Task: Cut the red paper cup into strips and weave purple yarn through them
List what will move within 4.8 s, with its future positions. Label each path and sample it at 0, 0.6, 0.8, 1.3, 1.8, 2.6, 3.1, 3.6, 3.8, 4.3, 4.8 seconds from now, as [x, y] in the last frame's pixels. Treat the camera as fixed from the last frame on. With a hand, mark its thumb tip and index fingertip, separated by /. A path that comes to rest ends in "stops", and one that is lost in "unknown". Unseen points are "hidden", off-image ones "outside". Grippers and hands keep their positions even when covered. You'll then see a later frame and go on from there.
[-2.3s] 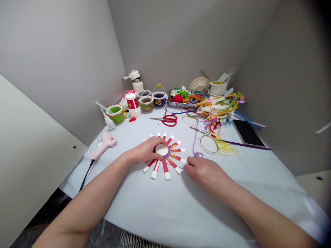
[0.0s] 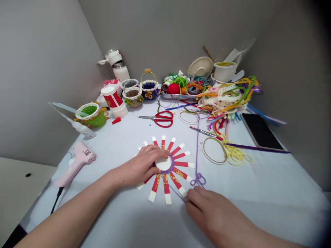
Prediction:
purple yarn strand: [197, 175] [197, 148] [197, 148] [198, 146] [199, 165] [198, 163] [197, 150] [197, 149] [198, 147] [200, 166] [198, 158]
left hand: [160, 168]/[171, 160] [159, 169]/[172, 164] [160, 170]/[172, 158] [167, 171]/[169, 157] [157, 171]/[169, 161] [158, 172]/[169, 162] [158, 175]/[172, 164] [168, 175]/[173, 160] [162, 171]/[170, 158] [154, 169]/[168, 160] [155, 171]/[169, 163]
right hand: [193, 206]/[193, 217] [187, 163]/[186, 167] [186, 163]/[185, 166] [192, 163]/[187, 166] [199, 193]/[188, 200] [195, 187]/[192, 194] [191, 167]/[192, 173] [191, 166]/[191, 172] [192, 165]/[189, 170] [192, 193]/[188, 203] [192, 182]/[189, 188]

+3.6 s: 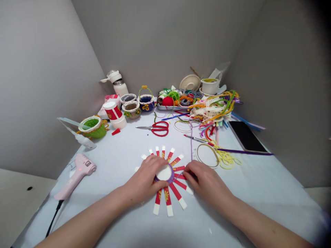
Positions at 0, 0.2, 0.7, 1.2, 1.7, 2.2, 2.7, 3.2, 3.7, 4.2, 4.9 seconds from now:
red paper cup cut into strips: [164, 174] [161, 170] [157, 172] [158, 173] [161, 176] [161, 174] [155, 171] [156, 172] [156, 172] [160, 180] [160, 176]
purple yarn strand: [191, 155] [192, 153] [195, 171] [193, 163] [191, 155] [191, 155] [199, 169] [199, 180] [199, 178] [196, 157] [196, 155]
left hand: [166, 181]/[170, 167] [160, 178]/[167, 164] [153, 177]/[165, 167] [154, 178]/[166, 169] [155, 182]/[170, 174] [165, 181]/[167, 167] [153, 175]/[162, 167] [153, 176]/[161, 168] [152, 177]/[161, 169] [158, 183]/[168, 180] [161, 181]/[169, 171]
right hand: [187, 172]/[188, 177] [188, 170]/[185, 175] [189, 198]/[186, 209] [188, 187]/[186, 194] [185, 172]/[185, 178] [184, 173]/[184, 177] [189, 195]/[185, 204] [194, 216]/[185, 221] [187, 204]/[185, 214] [186, 175]/[185, 181] [186, 176]/[182, 180]

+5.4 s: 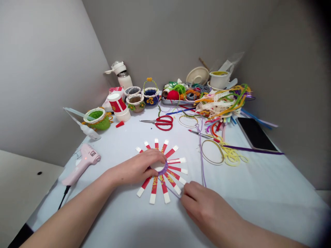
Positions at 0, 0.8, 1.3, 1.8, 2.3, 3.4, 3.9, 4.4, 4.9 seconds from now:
red paper cup cut into strips: [159, 167] [163, 172] [162, 166] [158, 164] [157, 164] [167, 171] [158, 168] [159, 168] [165, 175]
purple yarn strand: [203, 174] [200, 150] [200, 150] [205, 172] [203, 176] [201, 152] [194, 162] [201, 163] [201, 151]
left hand: [158, 171]/[167, 168] [159, 177]/[173, 175] [166, 175]/[168, 161] [159, 171]/[164, 159] [159, 171]/[164, 160] [167, 180]/[175, 168] [157, 171]/[168, 163] [158, 173]/[168, 167] [159, 180]/[176, 176]
right hand: [191, 199]/[188, 210] [187, 168]/[187, 173] [187, 168]/[186, 173] [188, 196]/[188, 206] [189, 203]/[188, 215] [188, 168]/[187, 174] [188, 186]/[183, 192] [194, 185]/[193, 194] [187, 169]/[188, 174]

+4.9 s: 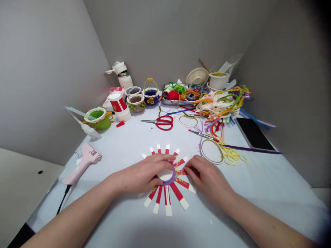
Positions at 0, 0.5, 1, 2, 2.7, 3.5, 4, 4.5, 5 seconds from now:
red paper cup cut into strips: [165, 174] [165, 169] [159, 165] [164, 174] [162, 168] [161, 171] [165, 171] [162, 163] [161, 167]
purple yarn strand: [200, 150] [200, 150] [200, 160] [201, 153] [201, 152] [203, 159] [202, 155] [202, 152] [205, 171]
left hand: [159, 179]/[176, 175] [169, 177]/[170, 160] [159, 173]/[167, 158] [162, 181]/[175, 172] [163, 177]/[170, 161] [161, 181]/[171, 168] [160, 180]/[176, 166] [163, 171]/[168, 156] [161, 173]/[169, 161]
right hand: [187, 168]/[187, 173] [188, 167]/[188, 172] [188, 183]/[184, 188] [187, 169]/[190, 176] [188, 170]/[182, 174] [189, 178]/[188, 184] [187, 170]/[188, 177] [191, 171]/[183, 174] [197, 195]/[193, 204]

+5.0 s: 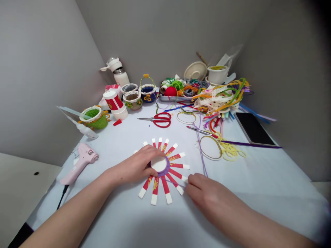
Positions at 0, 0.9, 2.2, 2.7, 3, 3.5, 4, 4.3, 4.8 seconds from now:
red paper cup cut into strips: [159, 165] [161, 168] [159, 163] [162, 167] [164, 171] [164, 167] [159, 166] [159, 166] [163, 174]
purple yarn strand: [204, 167] [202, 157] [202, 167] [204, 158] [200, 149] [198, 148] [202, 165] [204, 166] [198, 148]
left hand: [159, 171]/[167, 159] [160, 174]/[170, 163] [159, 170]/[167, 157] [162, 175]/[170, 162] [161, 176]/[173, 168] [167, 175]/[171, 161] [162, 176]/[168, 160] [162, 175]/[168, 160] [163, 180]/[173, 171]
right hand: [196, 192]/[192, 201] [191, 180]/[190, 186] [192, 193]/[188, 202] [191, 175]/[190, 183] [187, 164]/[187, 169] [186, 165]/[184, 170] [189, 189]/[188, 197] [195, 192]/[194, 202] [186, 164]/[186, 171]

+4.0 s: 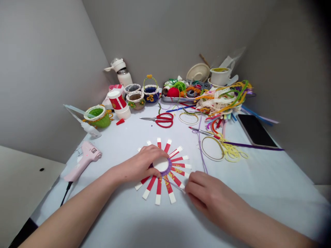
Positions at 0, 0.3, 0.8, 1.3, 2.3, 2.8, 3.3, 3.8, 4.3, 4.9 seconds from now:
red paper cup cut into strips: [161, 165] [161, 166] [165, 173] [166, 167] [161, 165] [167, 169] [165, 164] [162, 160] [165, 168] [169, 166]
purple yarn strand: [204, 165] [206, 166] [200, 149] [201, 150] [207, 163] [201, 149] [201, 148] [205, 171] [203, 153] [203, 149]
left hand: [164, 175]/[170, 160] [164, 175]/[170, 160] [165, 180]/[175, 171] [169, 176]/[174, 162] [163, 174]/[170, 160] [163, 176]/[177, 170] [168, 173]/[171, 157] [162, 168]/[168, 155] [164, 174]/[175, 164] [170, 176]/[175, 160]
right hand: [191, 189]/[190, 197] [196, 192]/[195, 202] [188, 164]/[188, 171] [187, 165]/[187, 170] [195, 185]/[194, 193] [186, 166]/[188, 170] [188, 166]/[185, 169] [189, 196]/[190, 205] [189, 171]/[190, 177] [189, 166]/[191, 173]

